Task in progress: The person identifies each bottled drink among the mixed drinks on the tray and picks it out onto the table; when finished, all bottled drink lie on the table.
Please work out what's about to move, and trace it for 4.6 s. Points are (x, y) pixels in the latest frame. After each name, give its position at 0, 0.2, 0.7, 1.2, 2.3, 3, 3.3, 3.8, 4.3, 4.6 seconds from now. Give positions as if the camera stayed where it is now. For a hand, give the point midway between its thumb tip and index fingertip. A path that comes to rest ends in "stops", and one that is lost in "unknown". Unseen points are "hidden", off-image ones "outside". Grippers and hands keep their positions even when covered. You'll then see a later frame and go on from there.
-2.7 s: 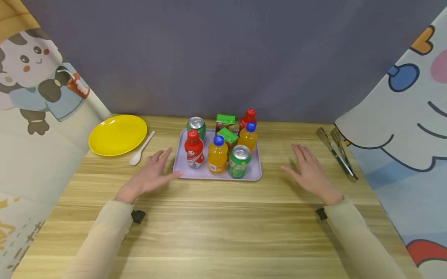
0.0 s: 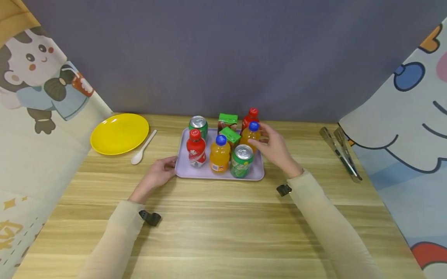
orange drink bottle with blue cap: (251, 137) (251, 137) (251, 137) (251, 137) (259, 138) (269, 132) (273, 130) stops
right hand: (253, 132) (253, 134) (253, 133) (253, 134) (264, 130) (276, 124) (279, 122) (281, 121) stops

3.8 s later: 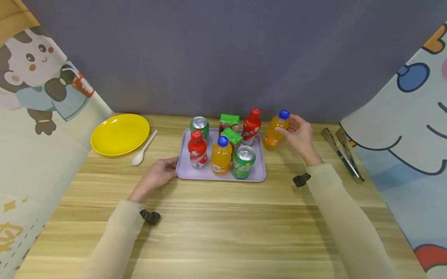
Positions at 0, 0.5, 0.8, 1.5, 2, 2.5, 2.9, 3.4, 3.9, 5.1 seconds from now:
right hand: (283, 122) (284, 120) (284, 120) (284, 121) (288, 119) (291, 117) (292, 114) (282, 115) (267, 123) (257, 123)

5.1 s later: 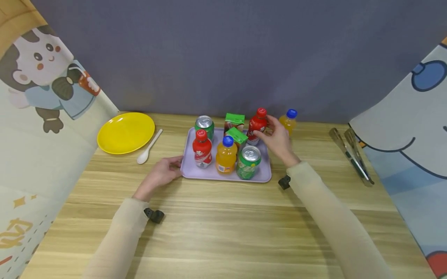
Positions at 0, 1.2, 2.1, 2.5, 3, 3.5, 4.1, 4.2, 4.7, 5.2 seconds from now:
red drink bottle with red cap: (257, 126) (257, 127) (260, 128) (263, 128) (266, 130) (269, 134) (280, 137) (282, 138) (291, 139) (302, 140)
right hand: (263, 123) (260, 123) (263, 125) (266, 125) (268, 127) (272, 131) (282, 135) (284, 135) (294, 137) (305, 137)

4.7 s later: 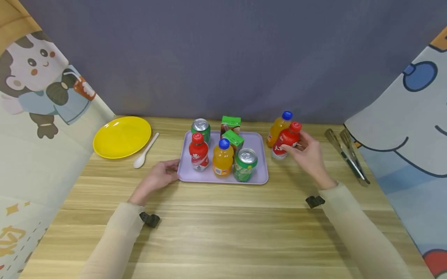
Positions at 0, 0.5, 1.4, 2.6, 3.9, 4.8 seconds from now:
red drink bottle with red cap: (287, 140) (297, 141) (305, 136) (301, 133) stops
right hand: (290, 138) (300, 139) (310, 131) (309, 128) (313, 130) (274, 136)

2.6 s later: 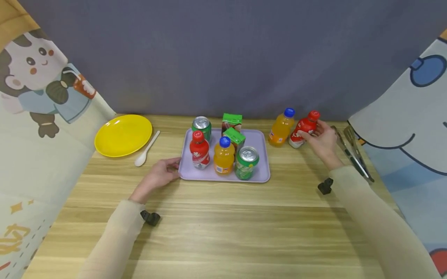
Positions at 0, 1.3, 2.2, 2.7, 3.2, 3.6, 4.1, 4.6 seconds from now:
right hand: (311, 125) (315, 127) (276, 134) (250, 142) (233, 149) (228, 149) (224, 153) (223, 150)

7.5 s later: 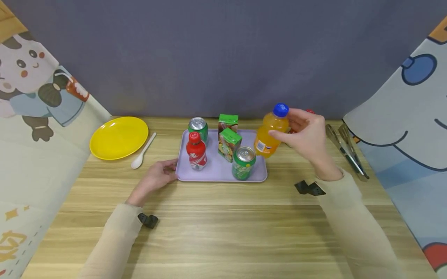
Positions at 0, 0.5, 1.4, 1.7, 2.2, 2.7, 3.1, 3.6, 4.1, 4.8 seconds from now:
orange drink bottle with blue cap: (272, 132) (279, 135) (285, 139) stops
right hand: (277, 122) (285, 126) (290, 131) (288, 132) (287, 133) (289, 133) (292, 129) (281, 127) (246, 135) (215, 146)

